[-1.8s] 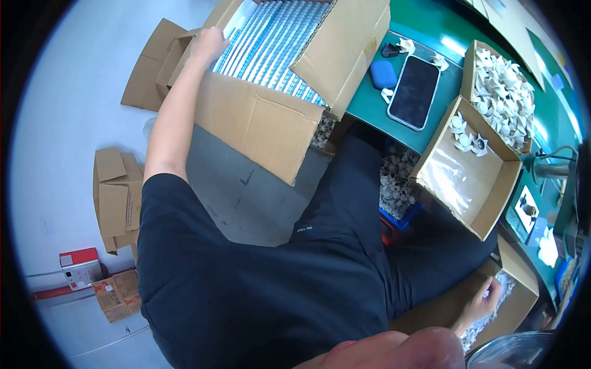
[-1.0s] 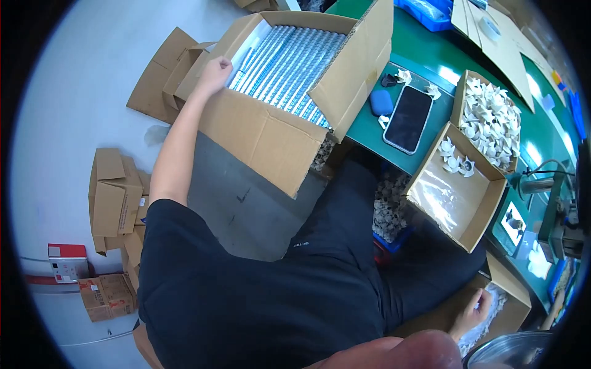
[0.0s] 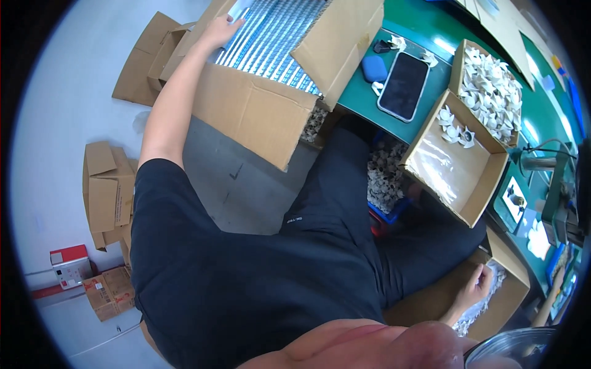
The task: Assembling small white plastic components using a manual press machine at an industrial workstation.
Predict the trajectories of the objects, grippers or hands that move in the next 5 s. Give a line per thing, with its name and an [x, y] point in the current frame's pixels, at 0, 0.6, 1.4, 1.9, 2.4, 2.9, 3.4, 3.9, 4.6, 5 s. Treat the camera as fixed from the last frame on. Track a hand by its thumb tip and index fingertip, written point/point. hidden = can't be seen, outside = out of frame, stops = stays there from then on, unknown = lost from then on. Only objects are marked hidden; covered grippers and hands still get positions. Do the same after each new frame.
stack of dark metal rings: hidden hidden [414, 244] [394, 255] [361, 224] [368, 219] [371, 216] stops
small metal ring: hidden hidden [444, 237] [476, 245] [518, 204] [520, 199] [520, 199] [520, 199] hidden hidden
white plastic fan impeller: hidden hidden hidden hidden hidden hidden hidden [491, 313] [521, 202] [518, 196]
left hand: [243, 25]/[232, 21] [233, 3]/[227, 8] [429, 234]/[419, 246] [421, 240]/[414, 258] [381, 212]/[379, 227] [386, 209]/[383, 222] [391, 206]/[386, 218] [395, 209]/[388, 219] [395, 211]/[388, 220] unknown
right hand: [481, 266]/[478, 268] [480, 263]/[478, 266] [456, 284]/[481, 257] [469, 245]/[478, 239] [519, 200]/[522, 196] [463, 293]/[473, 299] [445, 322]/[450, 322] [491, 315]/[497, 314] [529, 203]/[524, 201] [525, 201]/[520, 205]

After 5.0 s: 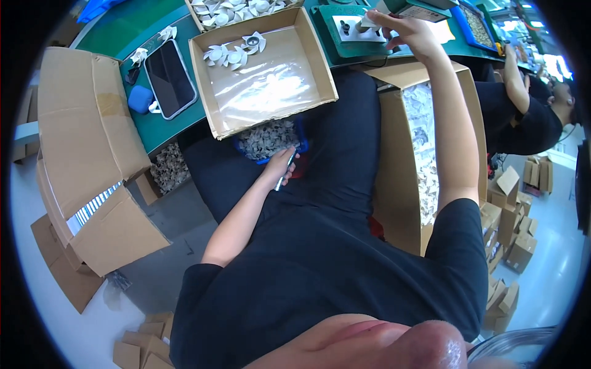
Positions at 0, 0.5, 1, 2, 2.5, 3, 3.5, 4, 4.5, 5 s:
stack of dark metal rings: [285, 169] [283, 168] [286, 168] [286, 167] [287, 185] [270, 200] [258, 216] [267, 217] [268, 211] [266, 205]
white plastic fan impeller: [368, 21] [370, 23] [371, 23] [283, 47] stops
small metal ring: hidden hidden hidden hidden [308, 168] [376, 62] hidden hidden hidden hidden
right hand: [379, 18]/[380, 26] [389, 16]/[383, 20] [367, 28]/[380, 20] [366, 50]/[362, 32] [310, 165]/[306, 155] [371, 59]/[377, 52] [361, 14]/[365, 13] [359, 14]/[358, 6] [372, 23]/[369, 18] [378, 28]/[371, 24]

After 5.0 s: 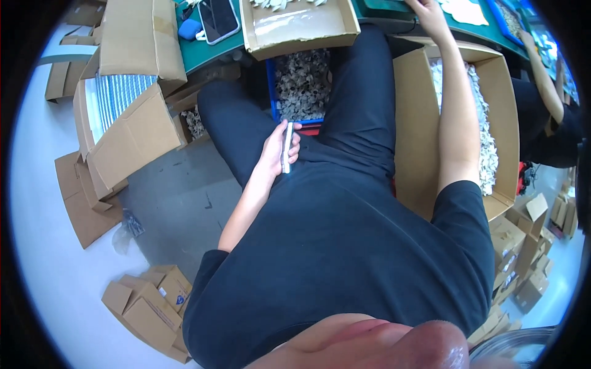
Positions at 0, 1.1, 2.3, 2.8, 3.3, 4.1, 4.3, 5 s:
stack of dark metal rings: [287, 148] [296, 133] [250, 114] [218, 125] [232, 138] [254, 110] [252, 90] [277, 92]
left hand: [284, 118]/[299, 125] [293, 114]/[310, 119] [236, 97]/[256, 91] [201, 113]/[217, 102] [220, 126]/[238, 120] [247, 96]/[267, 99] [248, 74]/[268, 77] [280, 75]/[296, 84]
right hand: outside [467, 136]/[471, 132] [417, 66]/[418, 58] [405, 72]/[405, 53] [367, 65]/[368, 45] [378, 58]/[384, 47] [470, 78]/[468, 73] [474, 167]/[478, 165]

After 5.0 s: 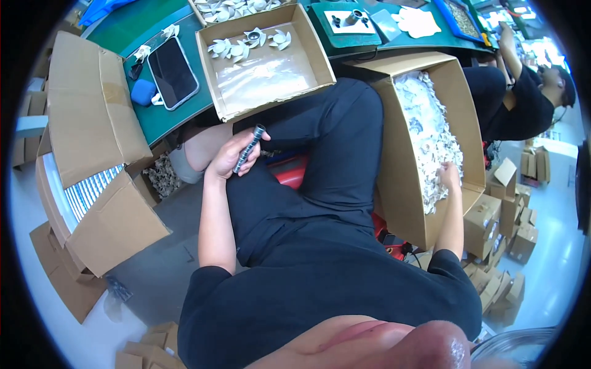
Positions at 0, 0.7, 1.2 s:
stack of dark metal rings: [248, 149] [257, 161] [261, 159]
white plastic fan impeller: hidden [455, 128] [369, 15]
left hand: [248, 132]/[265, 138] [261, 147]/[275, 150] [263, 144]/[276, 146]
right hand: [440, 165]/[444, 162] [456, 131]/[457, 121] [383, 12]/[374, 5]

